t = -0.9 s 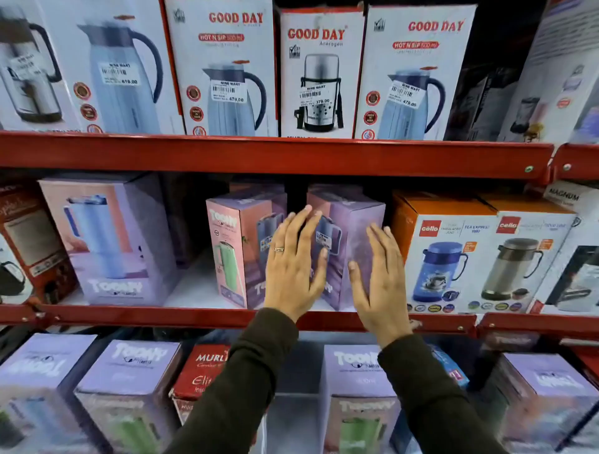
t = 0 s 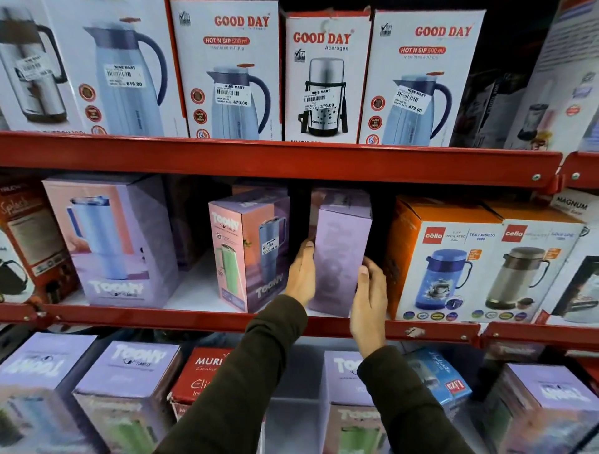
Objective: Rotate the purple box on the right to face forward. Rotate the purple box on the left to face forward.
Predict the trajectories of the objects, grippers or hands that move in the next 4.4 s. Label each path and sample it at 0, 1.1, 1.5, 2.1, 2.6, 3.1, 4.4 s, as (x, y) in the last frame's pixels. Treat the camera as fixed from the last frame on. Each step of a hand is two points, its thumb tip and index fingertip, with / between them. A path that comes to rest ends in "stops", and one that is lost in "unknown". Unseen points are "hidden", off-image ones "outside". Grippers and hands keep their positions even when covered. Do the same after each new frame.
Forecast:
left hand: (310, 241)/(311, 240) (304, 238)/(309, 230) (310, 240)/(306, 238) (307, 242)/(303, 236) (283, 256)/(284, 235) (202, 229)/(220, 231) (199, 227)/(221, 230)
right hand: (362, 271)/(363, 257) (387, 251)/(379, 253) (384, 266)/(378, 262) (374, 265)/(375, 253) (343, 280)/(344, 258) (272, 257)/(274, 245) (252, 269)/(269, 244)

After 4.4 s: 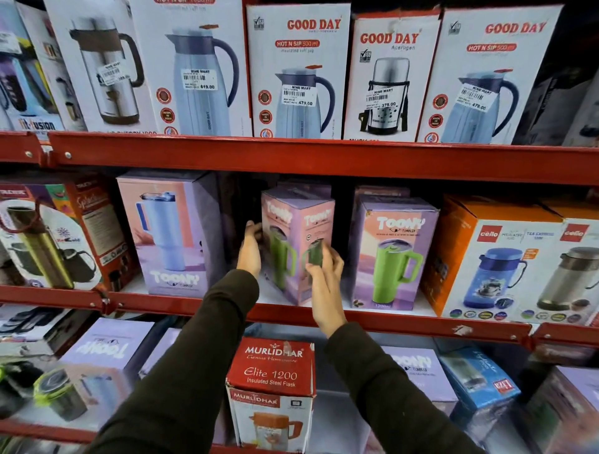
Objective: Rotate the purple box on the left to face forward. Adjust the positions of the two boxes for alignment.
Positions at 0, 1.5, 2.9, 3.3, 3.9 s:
left hand: (251, 222)/(268, 225) (269, 251)/(264, 237) (330, 271)/(335, 256) (264, 243)/(258, 231) (258, 257)/(263, 243)
right hand: (307, 263)/(319, 240) (326, 286)/(342, 250) (406, 307)/(407, 274) (328, 275)/(335, 248) (321, 289)/(329, 260)

